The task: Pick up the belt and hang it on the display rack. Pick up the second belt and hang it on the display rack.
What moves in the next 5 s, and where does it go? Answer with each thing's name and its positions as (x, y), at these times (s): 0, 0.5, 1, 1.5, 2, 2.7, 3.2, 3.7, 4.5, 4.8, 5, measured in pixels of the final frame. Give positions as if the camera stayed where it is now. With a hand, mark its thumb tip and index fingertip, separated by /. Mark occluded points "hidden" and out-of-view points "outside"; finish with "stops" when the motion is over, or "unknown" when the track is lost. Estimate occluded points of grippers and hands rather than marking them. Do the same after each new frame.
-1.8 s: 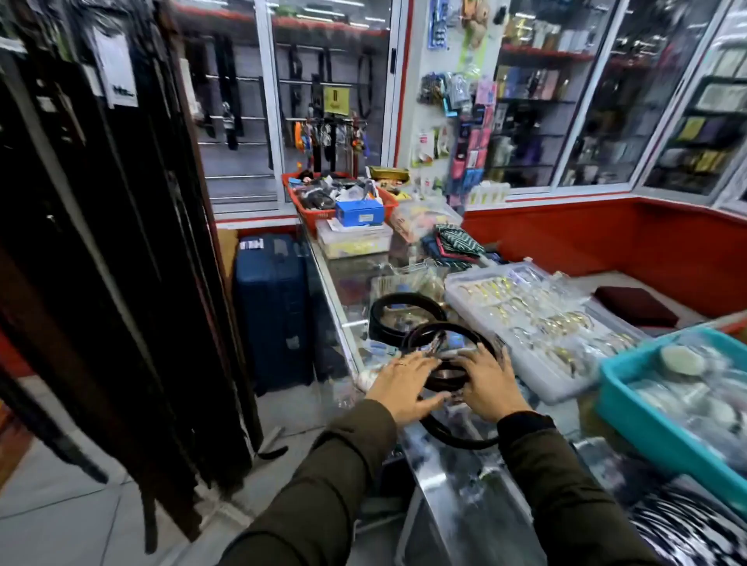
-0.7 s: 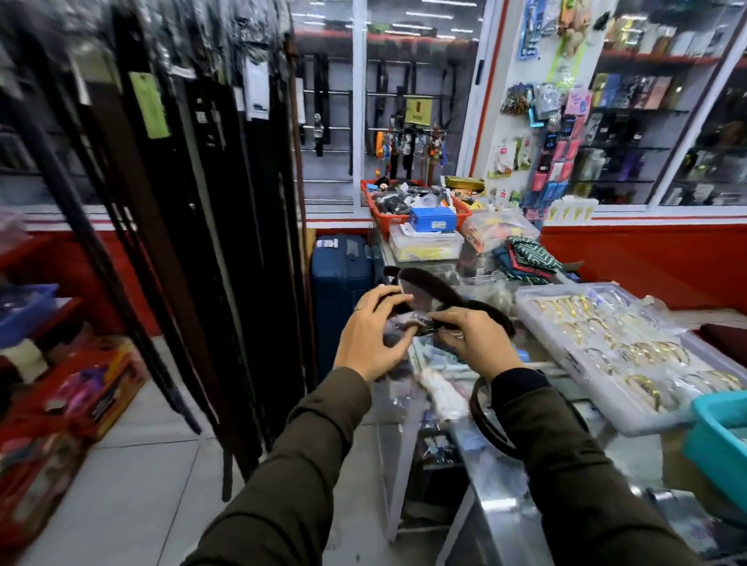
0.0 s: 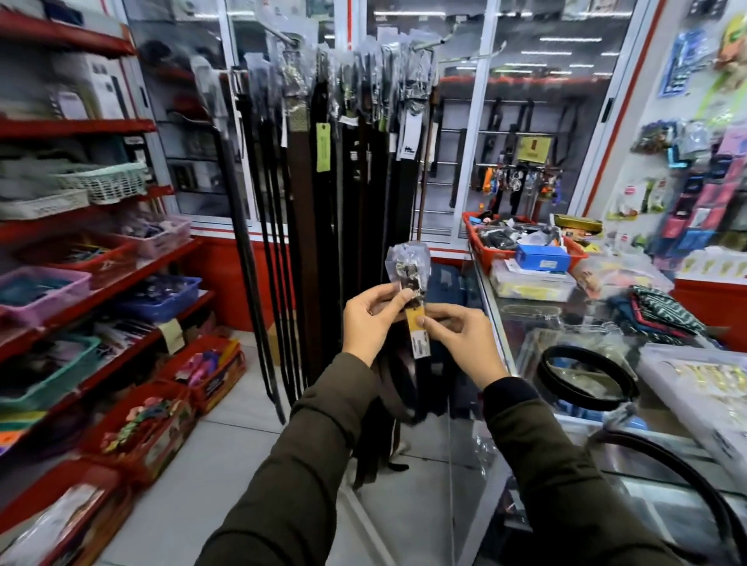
dark brown leather belt with yellow tag: (411, 368) (336, 317) (290, 255) (297, 253) (306, 261) (298, 279) stops
dark brown leather belt with yellow tag: (671, 490) (671, 490) (671, 490) (671, 490) (671, 490) (671, 490) (671, 490) (685, 502) (519, 441) (455, 447) (405, 420)
left hand: (408, 297)/(402, 287) (316, 210)/(316, 203) (243, 73)/(246, 72) (255, 78)/(259, 81) (272, 106)/(259, 82) (467, 346)/(464, 312) (667, 554)/(640, 482) (629, 525)/(621, 511) (494, 376)/(484, 360) (442, 346)/(435, 330) (402, 302)/(399, 290)
right hand: (418, 321)/(416, 308) (329, 210)/(331, 198) (263, 78)/(269, 70) (273, 85)/(281, 84) (313, 124)/(318, 108) (501, 360)/(513, 322) (685, 533)/(676, 503) (693, 565)/(676, 548) (508, 397)/(508, 380) (457, 367)/(455, 345) (417, 317)/(417, 297)

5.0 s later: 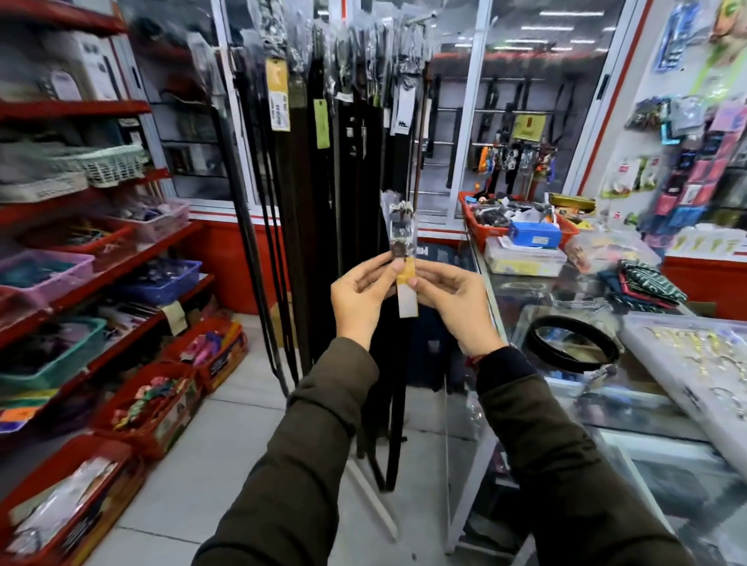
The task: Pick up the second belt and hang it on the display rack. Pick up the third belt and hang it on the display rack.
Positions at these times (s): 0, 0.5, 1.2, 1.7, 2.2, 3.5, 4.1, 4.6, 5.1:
dark brown leather belt with yellow tag: (400, 368) (318, 282) (286, 222) (324, 254) stops
black leather belt with silver buckle: (572, 343) (572, 343) (572, 343) (572, 343) (572, 343) (538, 332) (481, 313) (440, 301) (433, 229)
left hand: (398, 268)/(395, 257) (301, 138)/(299, 126) (262, 70)/(262, 68) (328, 144)/(307, 106) (470, 270)/(469, 243) (511, 335)/(522, 326) (466, 277)/(456, 274) (432, 173)/(430, 171) (440, 78)/(437, 73)
right hand: (412, 281)/(412, 264) (320, 145)/(322, 132) (281, 78)/(284, 71) (362, 151)/(357, 132) (497, 278)/(504, 254) (538, 357)/(538, 350) (477, 287)/(481, 284) (448, 195)/(449, 184) (457, 85)/(459, 73)

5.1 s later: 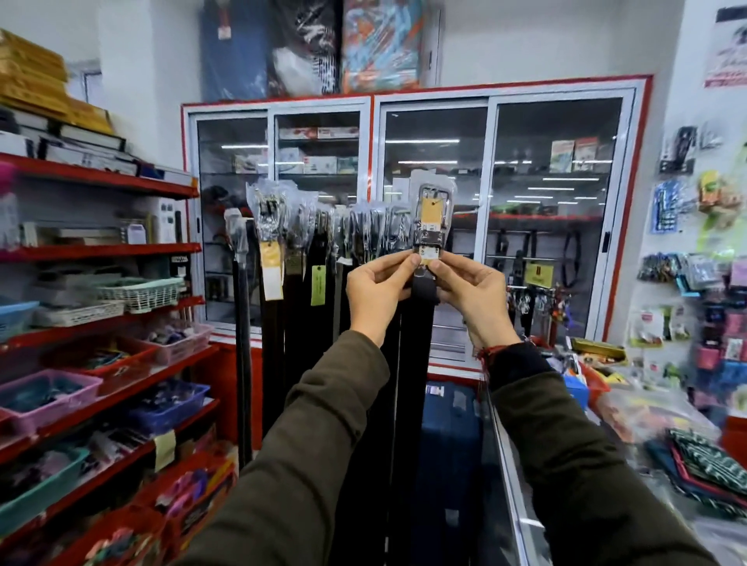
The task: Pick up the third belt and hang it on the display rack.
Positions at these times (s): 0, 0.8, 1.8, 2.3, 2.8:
black leather belt with silver buckle: (411, 408) (418, 392) (399, 367) stops
left hand: (415, 261)/(414, 255) (419, 255)/(415, 254) (401, 259)/(402, 221) (336, 245)/(332, 204) (257, 257)/(253, 217)
right hand: (432, 267)/(434, 256) (433, 259)/(432, 254) (413, 263)/(416, 231) (366, 255)/(375, 222) (270, 270)/(273, 230)

